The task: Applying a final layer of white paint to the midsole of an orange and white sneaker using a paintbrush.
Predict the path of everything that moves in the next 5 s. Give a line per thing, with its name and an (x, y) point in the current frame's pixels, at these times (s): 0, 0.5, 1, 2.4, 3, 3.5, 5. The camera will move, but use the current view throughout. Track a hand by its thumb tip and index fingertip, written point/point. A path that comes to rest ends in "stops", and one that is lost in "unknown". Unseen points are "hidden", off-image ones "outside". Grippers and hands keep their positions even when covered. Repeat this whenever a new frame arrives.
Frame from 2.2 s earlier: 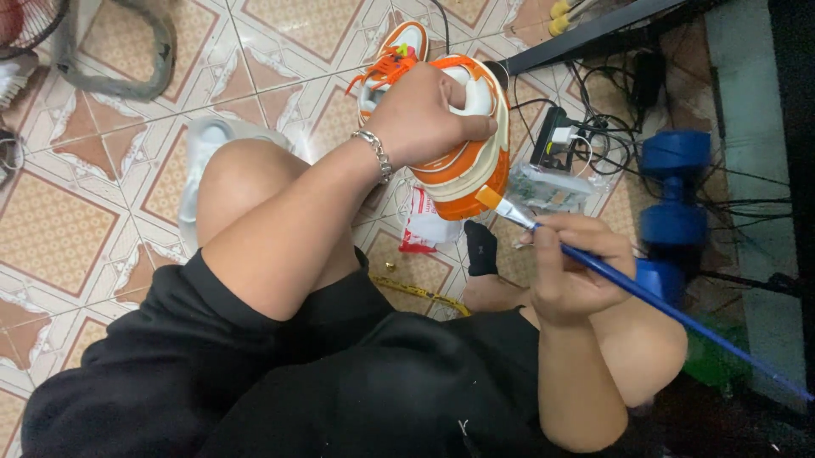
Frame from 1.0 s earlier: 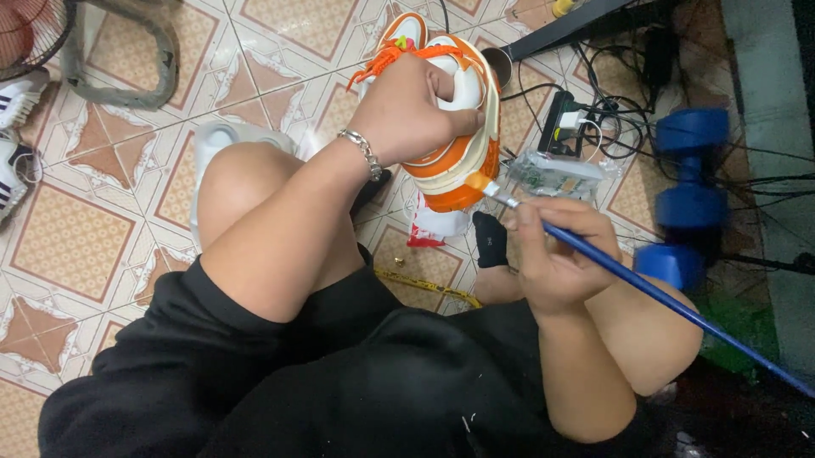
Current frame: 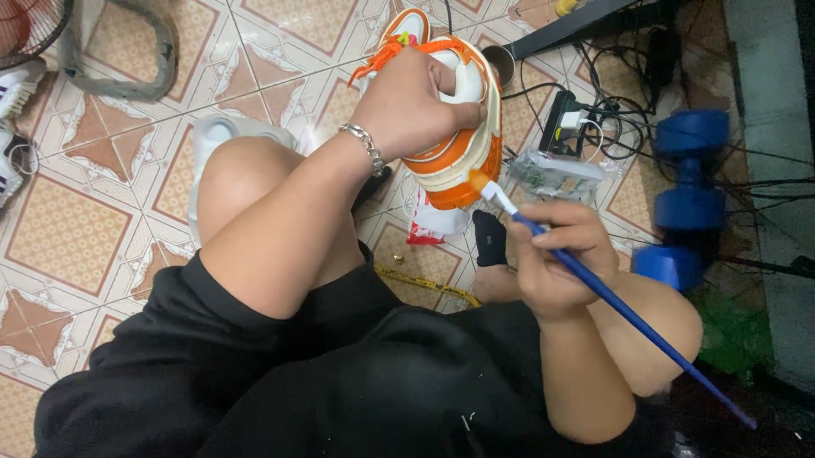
orange and white sneaker: (455, 126) (455, 127) (455, 128) (440, 121) (440, 120) (442, 120) (458, 144)
blue-handled paintbrush: (610, 298) (608, 302) (617, 310) (584, 318) (588, 317) (590, 309) (679, 324)
left hand: (473, 113)/(429, 125) (473, 115)/(427, 127) (472, 118)/(428, 131) (471, 124)/(439, 134) (469, 126)/(448, 129) (472, 129)/(449, 131) (476, 132)/(446, 143)
right hand: (511, 223)/(544, 238) (507, 223)/(539, 239) (515, 221)/(545, 241) (483, 224)/(513, 238) (490, 217)/(516, 235) (497, 212)/(521, 228) (592, 227)/(655, 253)

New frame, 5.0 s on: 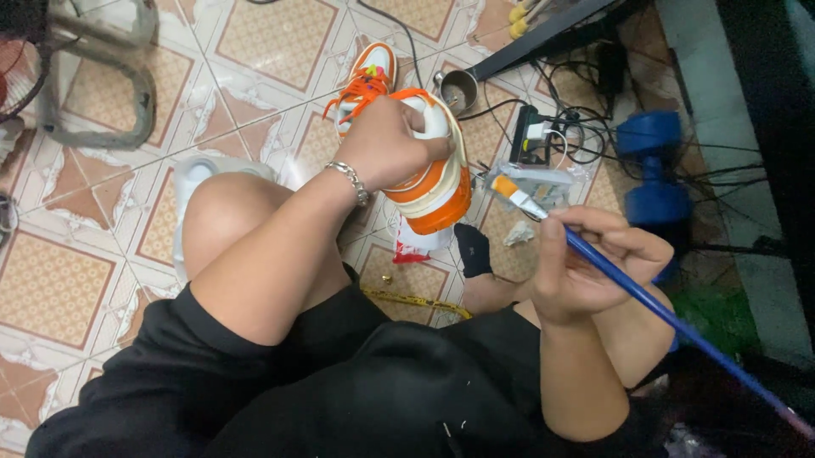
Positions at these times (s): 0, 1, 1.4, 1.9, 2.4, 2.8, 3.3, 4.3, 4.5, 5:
orange and white sneaker: (425, 159) (406, 166) (410, 165) (403, 169) (444, 164) (444, 156) (439, 163) stops
blue-handled paintbrush: (647, 300) outside outside outside outside (626, 264) (603, 277) (598, 302) (602, 298) (595, 305)
left hand: (441, 146)/(415, 160) (419, 137)/(388, 144) (420, 137)/(391, 144) (415, 141)/(384, 148) (459, 139)/(431, 148) (480, 137)/(452, 129) (465, 137)/(445, 145) stops
right hand: (557, 221)/(615, 237) outside outside outside outside (540, 214)/(568, 234) (510, 226)/(542, 234) (500, 237)/(533, 246) (507, 231)/(540, 241) (497, 238)/(532, 248)

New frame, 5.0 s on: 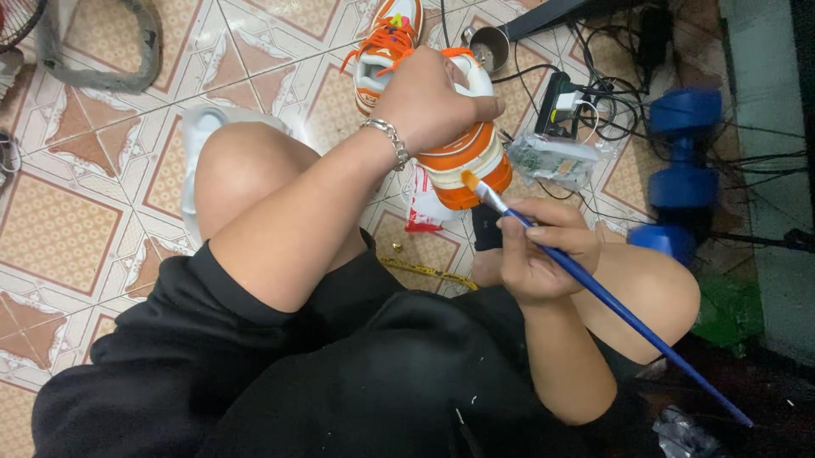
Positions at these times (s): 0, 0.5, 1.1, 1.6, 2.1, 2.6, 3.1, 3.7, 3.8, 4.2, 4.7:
orange and white sneaker: (458, 131) (459, 131) (458, 133) (450, 131) (450, 131) (447, 126) (442, 119) (443, 118) (443, 118) (442, 119) (443, 125)
blue-handled paintbrush: (605, 296) (615, 291) (612, 308) (614, 310) (608, 311) (632, 293) (597, 301) (568, 315) (584, 311) (591, 312) (630, 297)
left hand: (492, 106)/(464, 112) (491, 107)/(466, 110) (493, 111)/(460, 115) (487, 115)/(454, 119) (486, 117)/(453, 124) stops
right hand: (509, 217)/(547, 230) (521, 211)/(557, 225) (509, 216)/(546, 228) (511, 205)/(540, 220) (499, 209)/(532, 221) (516, 196)/(544, 209) (497, 194)/(521, 207) (477, 207)/(502, 221) (484, 202)/(508, 215) (486, 202)/(510, 214) (519, 200)/(546, 213)

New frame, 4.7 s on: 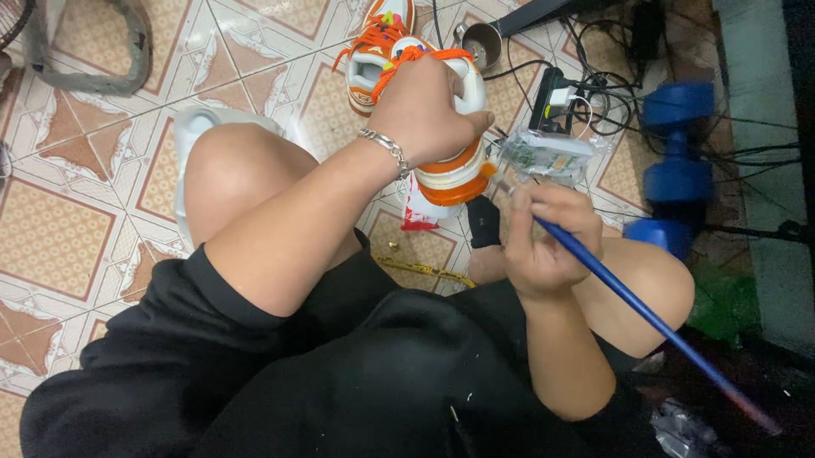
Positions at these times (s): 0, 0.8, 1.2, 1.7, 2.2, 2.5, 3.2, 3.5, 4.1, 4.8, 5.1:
blue-handled paintbrush: (625, 295) (619, 284) (618, 275) (611, 279) (586, 304) (584, 304) (535, 321) (557, 315) (537, 323) outside outside
left hand: (479, 118)/(453, 117) (477, 122)/(452, 124) (477, 128)/(453, 123) (474, 129)/(453, 119) (476, 126)/(449, 127) (476, 124)/(450, 125) (475, 119)/(447, 125) (476, 118)/(445, 128) (473, 118)/(441, 129) (476, 95)/(450, 117) (464, 89)/(442, 108)
right hand: (515, 198)/(542, 211) (505, 199)/(535, 209) (504, 190)/(529, 201) (499, 192)/(525, 202) (488, 200)/(511, 212) (488, 203)/(511, 214) (463, 221)/(485, 234) (481, 211)/(502, 226) (462, 222)/(483, 232) outside outside

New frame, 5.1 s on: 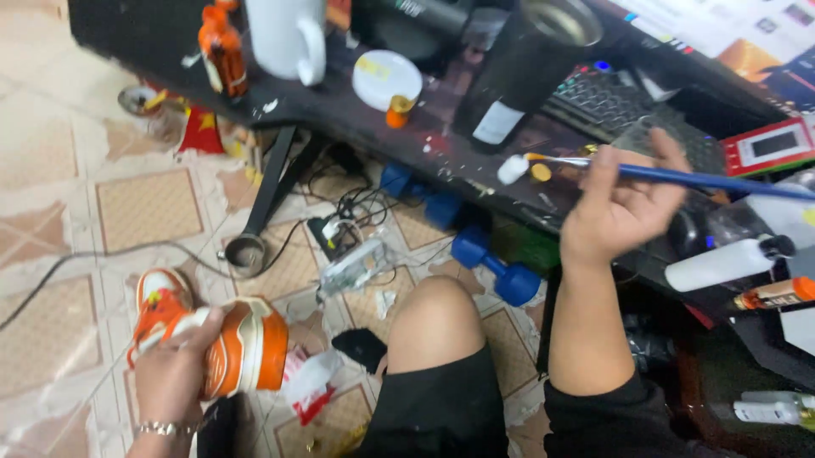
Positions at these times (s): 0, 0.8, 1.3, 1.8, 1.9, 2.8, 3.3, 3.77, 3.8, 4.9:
orange and white sneaker: (236, 346) (234, 351) (234, 350) (236, 342) (236, 340) (243, 302) (245, 325) (249, 323) (248, 323) (249, 330)
blue-handled paintbrush: (670, 176) (719, 148) (716, 144) (721, 138) (721, 137) (477, 256) (403, 318) (405, 316) (406, 318) (415, 337)
left hand: (212, 316)/(217, 335) (205, 333)/(212, 346) (204, 331)/(205, 340) (200, 330)/(201, 342) (198, 328)/(202, 344) (220, 304)/(229, 314) (229, 303)/(236, 310) (233, 305)/(243, 306) (233, 305)/(243, 306) (243, 305)/(249, 326)
right hand: (610, 154)/(661, 137) (576, 151)/(614, 129) (579, 151)/(613, 131) (581, 147)/(615, 128) (581, 148)/(614, 128) (438, 250)/(459, 246) (317, 328)/(348, 327) (311, 319)/(339, 324) (311, 324)/(340, 327) (323, 350)/(339, 340)

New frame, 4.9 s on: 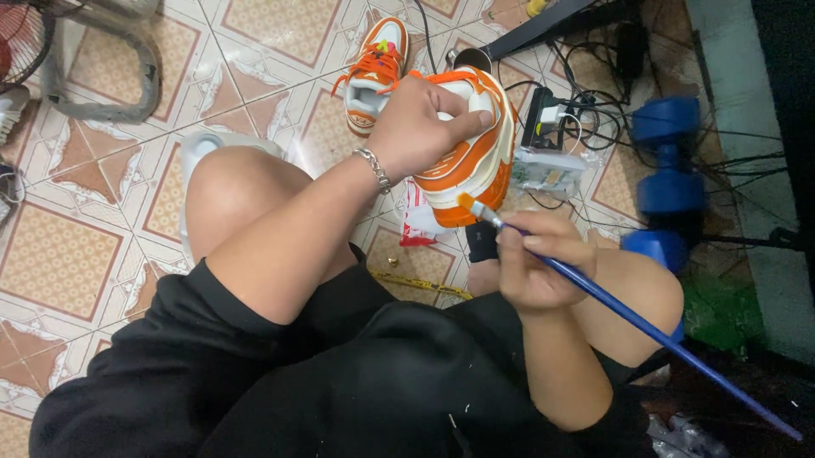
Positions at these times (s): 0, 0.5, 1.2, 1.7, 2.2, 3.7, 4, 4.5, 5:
orange and white sneaker: (463, 148) (455, 139) (450, 135) (449, 136) (450, 138) (445, 144) (443, 147) (441, 148) (446, 153)
blue-handled paintbrush: (624, 310) (646, 299) (612, 312) (635, 288) (629, 300) (645, 284) (637, 285) (614, 301) (636, 293)
left hand: (483, 122)/(465, 144) (476, 126)/(465, 135) (471, 129)/(465, 134) (471, 132)/(457, 145) (475, 135)/(469, 129) (473, 133)/(463, 131) (469, 126)/(455, 136) stops
right hand: (514, 228)/(546, 238) (525, 208)/(551, 221) (491, 222)/(519, 231) (511, 208)/(537, 215) (495, 206)/(512, 226) (516, 189)/(528, 215) (513, 203)/(535, 217) (488, 219)/(515, 229) (519, 212)/(547, 223)

